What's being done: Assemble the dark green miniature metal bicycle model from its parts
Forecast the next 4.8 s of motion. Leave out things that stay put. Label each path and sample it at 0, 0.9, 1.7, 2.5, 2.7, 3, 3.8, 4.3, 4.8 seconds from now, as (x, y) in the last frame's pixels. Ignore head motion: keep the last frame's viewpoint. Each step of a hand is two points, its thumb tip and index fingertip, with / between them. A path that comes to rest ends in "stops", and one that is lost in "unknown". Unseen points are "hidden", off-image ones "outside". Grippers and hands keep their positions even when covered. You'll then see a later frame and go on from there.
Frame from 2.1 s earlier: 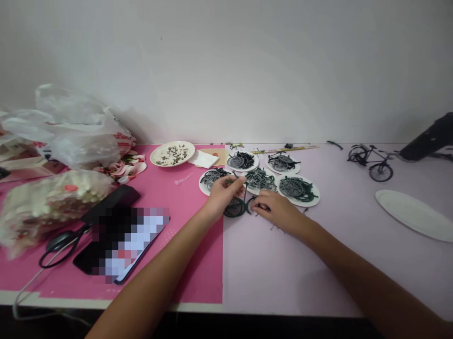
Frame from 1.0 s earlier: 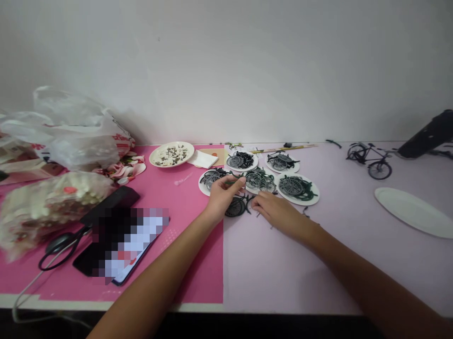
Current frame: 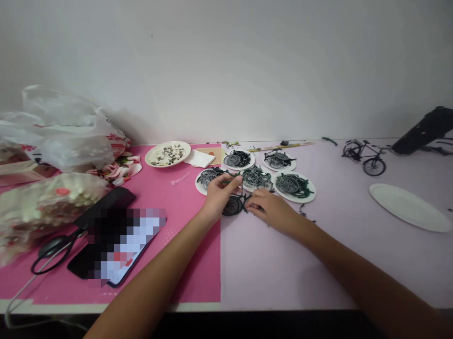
dark green miniature bicycle frame with wheel: (234, 194) (234, 195) (232, 189) (247, 194) stops
left hand: (244, 177)/(238, 184) (248, 179)/(241, 184) (239, 173)/(231, 177) (263, 190)/(253, 192) (264, 193)/(257, 194) (264, 193)/(258, 195) (263, 192)/(254, 189) (264, 191)/(258, 191) (264, 192)/(257, 193)
right hand: (249, 208)/(247, 211) (250, 207)/(247, 213) (289, 161)/(284, 167) (272, 171)/(270, 175) (262, 180)/(261, 185) (261, 181)/(261, 186) (262, 181)/(261, 187) (260, 183)/(259, 188) (260, 183)/(258, 188)

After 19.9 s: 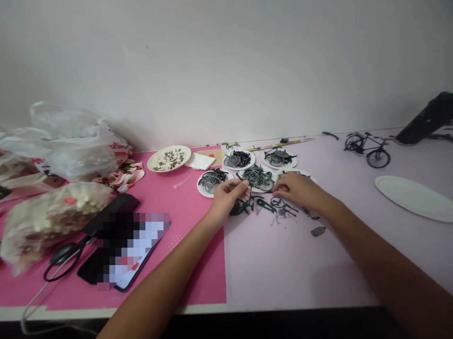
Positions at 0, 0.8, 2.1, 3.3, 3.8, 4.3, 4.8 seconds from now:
left hand: (252, 181)/(248, 191) (248, 186)/(242, 192) (248, 195)/(242, 201) (248, 195)/(242, 202) (249, 195)/(242, 202) (249, 197)/(242, 202) (251, 200)/(244, 204)
right hand: (273, 192)/(276, 195) (269, 186)/(265, 188) (261, 187)/(258, 188) (265, 186)/(260, 192) (264, 186)/(259, 193) (261, 188)/(256, 193) (257, 190)/(266, 204)

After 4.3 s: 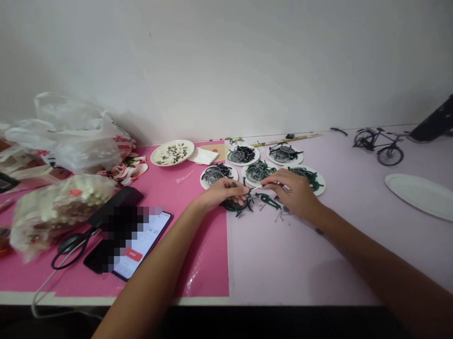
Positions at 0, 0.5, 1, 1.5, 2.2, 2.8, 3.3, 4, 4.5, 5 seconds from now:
small thin screwdriver: (269, 186) (268, 191) (268, 192) (267, 192) (267, 193) (267, 192) (267, 193) (268, 193) (268, 193) (280, 186)
left hand: (253, 192)/(246, 198) (256, 195)/(248, 200) (255, 196)/(248, 200) (255, 198)/(248, 202) (256, 201)/(250, 203) (257, 201)/(250, 203) (257, 201)/(250, 202) (257, 202)/(250, 203) (257, 203)/(250, 204) (259, 198)/(250, 199)
right hand: (266, 183)/(261, 188) (262, 185)/(271, 200) (261, 190)/(266, 196) (260, 188)/(270, 197) (259, 189)/(272, 197) (260, 191)/(269, 196) (260, 190)/(272, 198) (259, 191)/(274, 200) (260, 189)/(275, 204) (277, 174)/(277, 190)

